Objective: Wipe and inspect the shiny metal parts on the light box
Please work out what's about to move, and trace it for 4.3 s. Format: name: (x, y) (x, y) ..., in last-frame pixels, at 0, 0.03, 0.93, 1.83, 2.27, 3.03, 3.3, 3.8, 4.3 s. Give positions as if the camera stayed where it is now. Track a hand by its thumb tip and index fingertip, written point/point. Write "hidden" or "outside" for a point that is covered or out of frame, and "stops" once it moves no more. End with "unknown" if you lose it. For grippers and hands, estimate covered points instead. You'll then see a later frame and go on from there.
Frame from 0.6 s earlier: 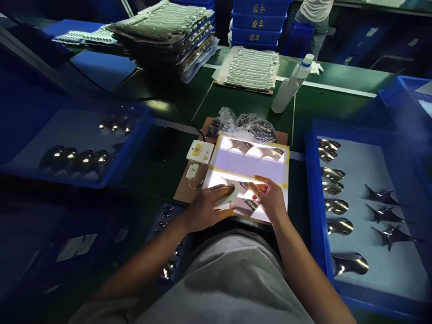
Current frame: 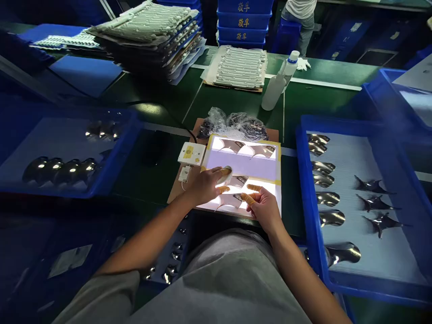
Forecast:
white wiping cloth: (223, 174) (223, 173) (217, 175) (220, 181) (221, 180) (220, 183) (218, 181) (216, 183) (223, 177)
left hand: (227, 187)/(231, 172) (227, 187)/(230, 172) (218, 188)/(221, 174) (223, 190)/(226, 177) (223, 191)/(227, 177) (210, 192)/(224, 181) (207, 191)/(221, 182) (210, 192)/(221, 185) (211, 184)/(221, 184)

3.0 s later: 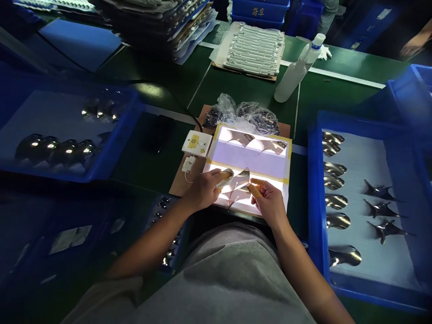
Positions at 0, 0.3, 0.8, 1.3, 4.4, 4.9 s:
shiny curved metal part: (240, 194) (239, 194) (239, 194) (237, 196) (390, 264) (390, 264)
shiny curved metal part: (388, 230) (388, 230) (388, 230) (388, 230) (424, 207) (276, 172)
shiny curved metal part: (382, 210) (382, 210) (382, 210) (382, 210) (407, 206) (289, 181)
left hand: (214, 186)/(229, 175) (211, 184)/(227, 176) (215, 186)/(226, 179) (216, 177)/(226, 178) unknown
right hand: (249, 184)/(249, 182) (249, 185)/(248, 183) (247, 183)/(246, 179) (247, 189)/(248, 187) (402, 226)/(387, 220) (277, 209)/(277, 210)

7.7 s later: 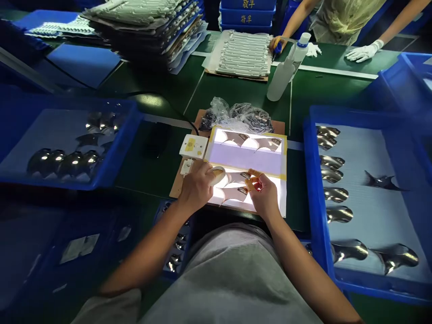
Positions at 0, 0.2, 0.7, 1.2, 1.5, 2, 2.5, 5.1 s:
white wiping cloth: (217, 176) (215, 175) (206, 176) (202, 175) (199, 176) (195, 186) (223, 197) hidden
shiny curved metal part: (236, 176) (235, 178) (232, 179) (235, 179) (237, 178) (237, 178) (238, 180) (398, 228)
shiny curved metal part: (381, 182) (381, 182) (381, 182) (381, 182) (381, 182) (381, 182) (381, 182) (394, 169)
left hand: (206, 183)/(218, 176) (207, 183)/(220, 172) (212, 178)/(215, 170) (210, 179)/(210, 168) (209, 180)/(208, 171) (203, 178)/(204, 180) (219, 206)/(229, 191) unknown
right hand: (246, 180)/(247, 172) (246, 180)/(247, 172) (247, 181)/(249, 173) (247, 182)/(249, 173) (255, 181)/(254, 175) (244, 200)/(247, 182) (250, 182)/(254, 173) (384, 176)/(382, 174)

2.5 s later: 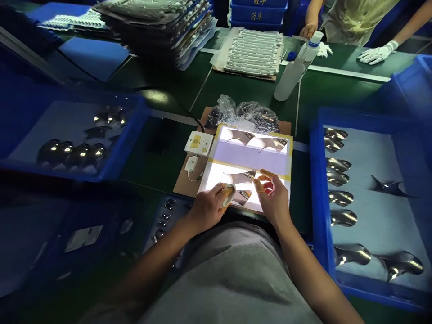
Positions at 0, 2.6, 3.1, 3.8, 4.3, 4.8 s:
white wiping cloth: (227, 194) hidden (242, 191) (228, 186) (212, 187) (239, 186)
shiny curved metal part: (242, 178) (403, 234) stops
shiny curved metal part: (241, 196) hidden (399, 217) stops
shiny curved metal part: (387, 187) (408, 175) (259, 170) (250, 179) (244, 181) (268, 177)
right hand: (254, 180)/(258, 172) (392, 181)/(389, 180) (263, 203)/(259, 195) (271, 200)/(271, 188) (245, 189)/(252, 171) (277, 180)/(256, 186)

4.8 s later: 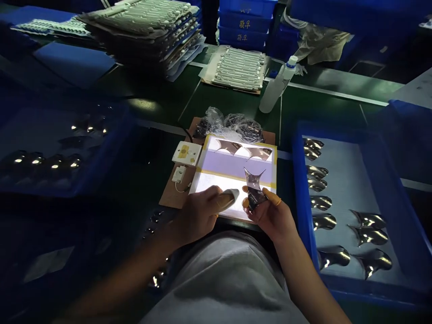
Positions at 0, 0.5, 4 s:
shiny curved metal part: (254, 187) (243, 197) hidden
right hand: (263, 189)/(244, 196) (253, 196)/(241, 210) (140, 232)/(140, 218)

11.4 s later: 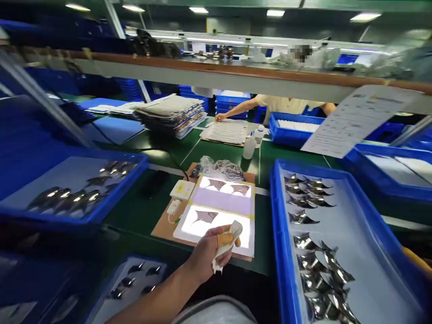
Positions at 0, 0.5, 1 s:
white wiping cloth: (227, 245) (209, 153) (232, 130)
left hand: (235, 238)/(238, 240) (215, 158)/(214, 156) (237, 129)/(234, 130)

